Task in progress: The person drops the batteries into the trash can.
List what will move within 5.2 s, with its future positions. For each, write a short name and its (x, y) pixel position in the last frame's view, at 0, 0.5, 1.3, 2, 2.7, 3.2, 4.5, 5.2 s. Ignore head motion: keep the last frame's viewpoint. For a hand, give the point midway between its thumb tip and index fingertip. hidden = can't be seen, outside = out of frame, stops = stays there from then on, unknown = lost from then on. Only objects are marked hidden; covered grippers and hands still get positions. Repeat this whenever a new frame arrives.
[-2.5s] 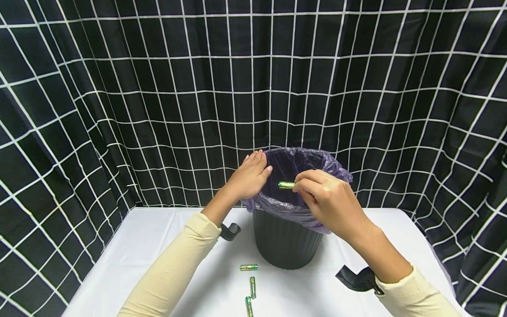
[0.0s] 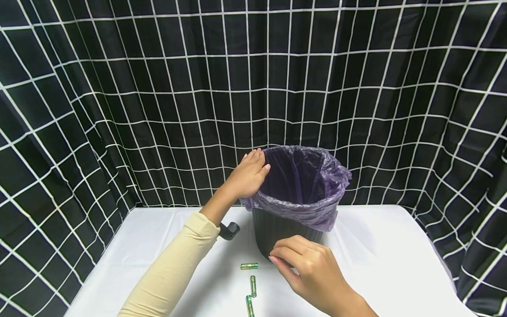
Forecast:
green and gold battery: (250, 306) (250, 306) (250, 306) hidden hidden hidden (286, 234) hidden

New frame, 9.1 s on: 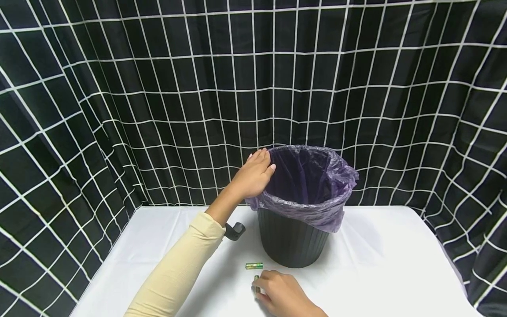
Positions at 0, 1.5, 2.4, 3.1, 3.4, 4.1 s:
green and gold battery: (257, 284) (266, 272) (275, 257) (292, 248) (296, 237) (296, 205)
right hand: (268, 280) (282, 263) (287, 249) (304, 240) (309, 231) (311, 202)

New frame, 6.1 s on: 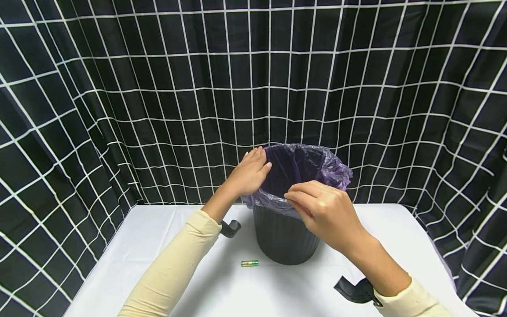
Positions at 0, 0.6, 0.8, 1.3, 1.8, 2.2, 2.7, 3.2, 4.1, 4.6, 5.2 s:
green and gold battery: (250, 263) (250, 263) (250, 263) (250, 263) (250, 263) (250, 263) (250, 263) (247, 263) (256, 279) (258, 280) (261, 267)
right hand: (296, 194) (280, 227) (275, 234) (265, 246) (263, 253) (264, 251) (263, 256) (264, 263) (272, 270) (275, 269) (275, 258)

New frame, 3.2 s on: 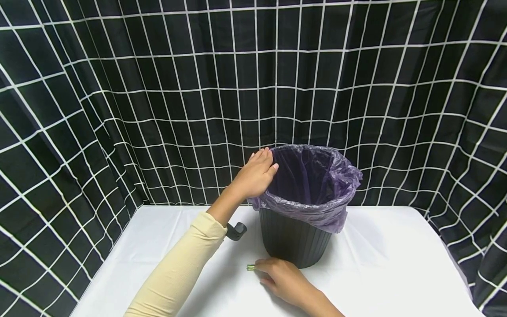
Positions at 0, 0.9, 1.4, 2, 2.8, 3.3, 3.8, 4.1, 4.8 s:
green and gold battery: (253, 267) (262, 283) (264, 285) (267, 272) (277, 259) (282, 257) (295, 245) (301, 239) (309, 220)
right hand: (271, 266) (278, 273) (282, 273) (281, 262) (290, 249) (294, 246) (310, 239) (316, 232) (325, 214)

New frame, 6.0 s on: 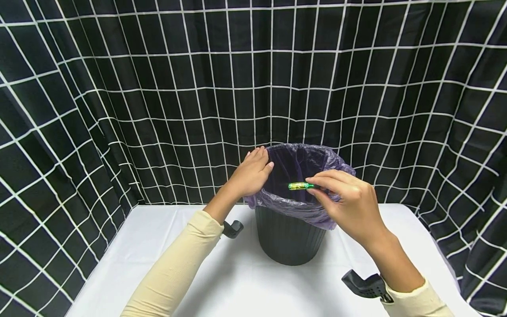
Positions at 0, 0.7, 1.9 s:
right hand: (315, 184) (313, 176) (309, 174)

